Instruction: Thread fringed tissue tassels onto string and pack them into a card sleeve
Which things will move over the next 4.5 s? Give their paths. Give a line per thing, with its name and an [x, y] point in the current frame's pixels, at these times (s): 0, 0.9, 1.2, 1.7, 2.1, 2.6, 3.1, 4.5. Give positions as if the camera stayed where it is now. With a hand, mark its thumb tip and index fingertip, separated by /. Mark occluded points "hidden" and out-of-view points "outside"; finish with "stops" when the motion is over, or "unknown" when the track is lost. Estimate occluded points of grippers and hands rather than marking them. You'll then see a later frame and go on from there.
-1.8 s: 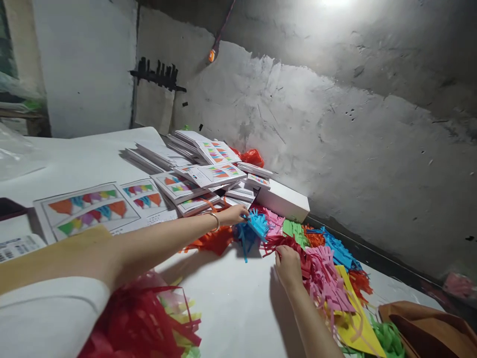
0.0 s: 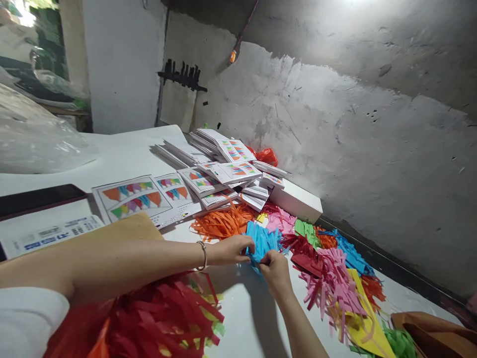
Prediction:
folded stack of blue fringed tissue: [262, 243] [263, 246] [269, 211] [264, 227] stops
blue fringed tissue tassel sheet: hidden hidden [273, 278] [300, 327] outside hidden hidden outside
left hand: [251, 261]/[252, 257] [259, 237]/[255, 242] [269, 191]/[267, 190] [288, 331]/[303, 294] outside unknown
right hand: [258, 259]/[262, 265] [269, 271]/[262, 273] [283, 319]/[273, 320] outside outside unknown

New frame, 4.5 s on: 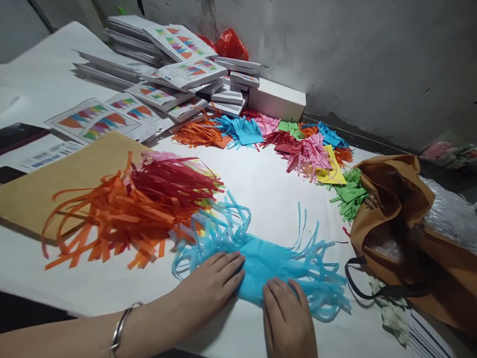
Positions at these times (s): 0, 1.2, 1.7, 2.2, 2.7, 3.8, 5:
blue fringed tissue tassel sheet: [261, 266] [262, 256] [259, 258] [261, 255] [261, 250] [260, 251] [268, 258]
left hand: [234, 284]/[247, 275] [254, 257]/[254, 252] [243, 257]/[239, 263] [250, 245]/[241, 247] [251, 255]/[245, 259] [249, 255]/[242, 259] [256, 262]/[248, 268]
right hand: [269, 302]/[260, 289] [270, 270]/[260, 267] [274, 278]/[266, 278] [278, 259]/[275, 257] [263, 268]/[254, 273] [260, 266]/[254, 268] [271, 278]/[259, 277]

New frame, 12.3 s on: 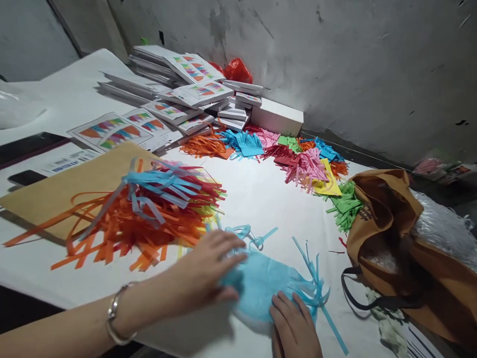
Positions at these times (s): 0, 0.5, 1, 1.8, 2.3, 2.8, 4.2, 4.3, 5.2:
blue fringed tissue tassel sheet: [265, 284] [266, 277] [270, 278] [260, 283] [259, 279] [253, 283] [249, 283] [253, 284] [254, 281]
left hand: [239, 282]/[244, 256] [249, 265]/[243, 273] [251, 264]/[245, 267] [244, 282]/[242, 289] [242, 262]/[240, 267] [246, 275]/[244, 280] [244, 274]/[240, 283] [243, 273]/[241, 282] [249, 278]/[246, 284]
right hand: [281, 322]/[268, 311] [286, 281]/[280, 288] [294, 273]/[293, 270] [271, 302]/[259, 295] [282, 279]/[276, 285] [261, 290]/[255, 287] [262, 286]/[254, 294] [269, 285]/[261, 290] [267, 285]/[258, 290]

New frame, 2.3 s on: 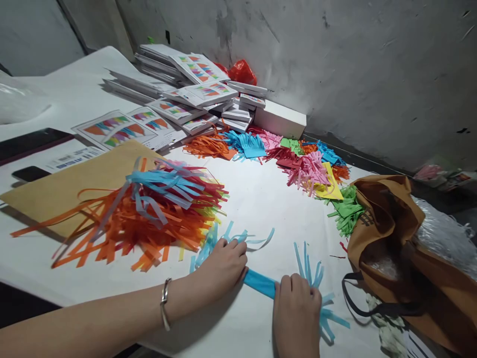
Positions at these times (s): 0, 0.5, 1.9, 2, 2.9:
blue fringed tissue tassel sheet: [260, 282] [255, 286] [250, 286] [254, 287] [256, 284]
left hand: [244, 265]/[241, 269] [247, 277]/[246, 283] [245, 277]/[241, 286] [244, 276]/[242, 284] [250, 281]/[248, 287]
right hand: [283, 283]/[277, 289] [263, 294]/[256, 290] [264, 289]/[255, 297] [271, 289]/[262, 294] [269, 289]/[260, 294]

